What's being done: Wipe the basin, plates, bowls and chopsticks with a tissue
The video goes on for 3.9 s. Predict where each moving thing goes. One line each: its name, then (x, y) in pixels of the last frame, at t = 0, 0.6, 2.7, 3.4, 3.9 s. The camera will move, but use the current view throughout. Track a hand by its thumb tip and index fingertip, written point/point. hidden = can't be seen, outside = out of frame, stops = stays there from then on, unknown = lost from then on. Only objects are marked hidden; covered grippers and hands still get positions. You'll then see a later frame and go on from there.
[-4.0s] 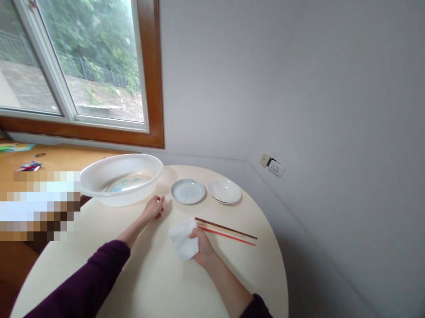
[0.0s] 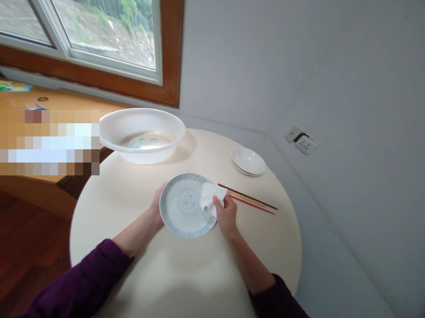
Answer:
white tissue: (212, 197) (202, 184) (175, 191) (174, 203) (180, 212)
left hand: (179, 184)/(189, 182) (180, 185)/(195, 183) (175, 197)/(183, 184) (174, 188)/(183, 195) (175, 189)/(189, 186)
right hand: (214, 197)/(213, 193) (207, 183)/(206, 185) (156, 216)/(162, 188) (159, 235)/(164, 204) (168, 243)/(170, 211)

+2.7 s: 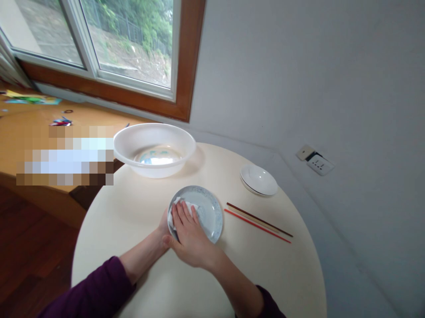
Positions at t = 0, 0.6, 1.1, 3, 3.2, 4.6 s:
white tissue: (183, 210) (182, 224) (187, 234) (182, 209) (191, 203) (166, 214)
left hand: (183, 215)/(191, 201) (181, 206)/(191, 214) (183, 207)/(197, 205) unknown
right hand: (163, 238)/(170, 206) (165, 262)/(171, 224) (173, 271)/(177, 232) (171, 227)/(173, 206) (186, 216)/(186, 197) (176, 212)/(166, 204)

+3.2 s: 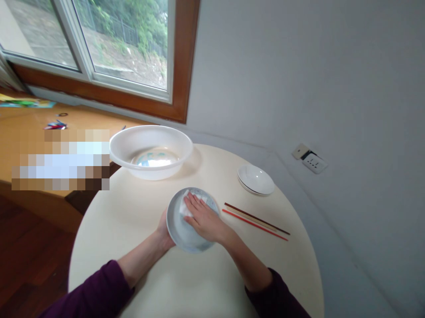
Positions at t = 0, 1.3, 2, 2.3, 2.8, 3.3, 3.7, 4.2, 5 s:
white tissue: (189, 204) (164, 216) (194, 194) (206, 197) (212, 208) (216, 203) (216, 199) (208, 204) (233, 205)
blue-grey patterned plate: (193, 220) hidden (193, 221) (193, 220) (191, 218) (193, 216) (195, 217) (188, 204) (186, 201)
right hand: (184, 218)/(184, 198) (174, 214)/(164, 206) (201, 189)/(200, 192) (213, 201)/(214, 205) (215, 217)/(216, 224) (216, 213)/(213, 220) (219, 208)/(217, 216) (202, 212)/(201, 221) (230, 208)/(229, 204)

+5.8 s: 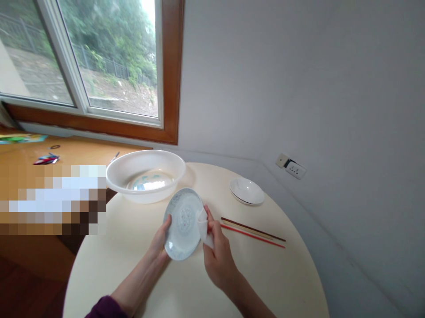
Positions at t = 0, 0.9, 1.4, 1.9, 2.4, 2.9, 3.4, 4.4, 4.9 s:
white tissue: (204, 228) (190, 194) (188, 201) (190, 224) (194, 257) (196, 260) (198, 262) (207, 254) (210, 250)
blue-grey patterned plate: (184, 224) (182, 235) (181, 241) (178, 234) (182, 232) (187, 237) (185, 228) (192, 221) (192, 220)
right hand: (205, 240)/(200, 222) (197, 195)/(187, 193) (191, 206)/(181, 207) (181, 223)/(173, 226) (193, 228)/(180, 228) (192, 221)/(175, 229) (194, 241)/(191, 252) (206, 235)/(202, 240) (210, 233)/(207, 241)

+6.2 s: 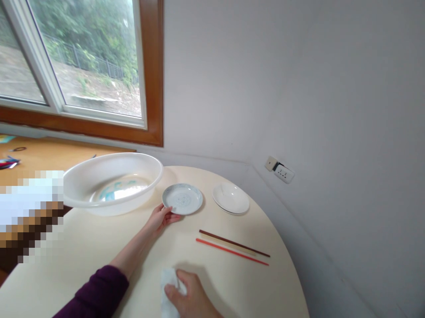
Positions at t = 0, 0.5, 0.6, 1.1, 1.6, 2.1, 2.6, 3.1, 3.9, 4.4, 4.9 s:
white tissue: (170, 292) (170, 291) (170, 292) (170, 293) (169, 292) (168, 293) (205, 254) (239, 238) (239, 236) (237, 235) (235, 235)
shallow white bowl: (231, 197) (231, 197) (231, 197) (231, 197) (231, 197) (231, 197) (231, 197) (231, 197) (231, 197) (230, 195) (212, 211)
left hand: (175, 207)/(174, 203) (176, 206)/(176, 203) (176, 207)/(176, 203) (177, 210)/(175, 203) (176, 210)/(174, 203) (174, 208)/(168, 200) (169, 211)/(170, 207) (199, 200)/(196, 207) (217, 194)/(212, 196) (216, 195)/(216, 192) (194, 208)/(191, 203)
right hand: (163, 287)/(167, 293) (167, 281)/(168, 288) (166, 281)/(168, 289) (166, 280)/(173, 291) (165, 281)/(175, 291) (166, 284)/(173, 293) (204, 244)/(199, 243) (241, 231)/(237, 237) (242, 229)/(237, 233) (240, 228)/(235, 231) (239, 227)/(235, 228)

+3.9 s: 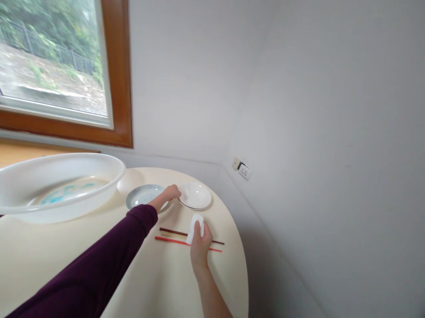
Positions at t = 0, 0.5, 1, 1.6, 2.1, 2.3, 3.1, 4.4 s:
white tissue: (195, 228) (194, 228) (193, 228) hidden hidden hidden (173, 237) (128, 262)
shallow white bowl: (195, 194) (194, 193) (167, 205) (124, 256) (113, 256) (118, 255) (110, 264) (112, 273)
left hand: (183, 193)/(179, 196) (182, 193)/(182, 190) (149, 205)/(149, 201) (104, 253)/(104, 248) (92, 245)/(104, 237) (99, 243)/(117, 237) (93, 244)/(112, 238) (104, 247)/(124, 242)
right hand: (198, 221)/(195, 226) (197, 220)/(193, 225) (195, 220)/(194, 222) (154, 244)/(149, 239) (148, 242)/(140, 241) (148, 242)/(144, 241) (167, 233)/(176, 222) (127, 261)/(148, 224)

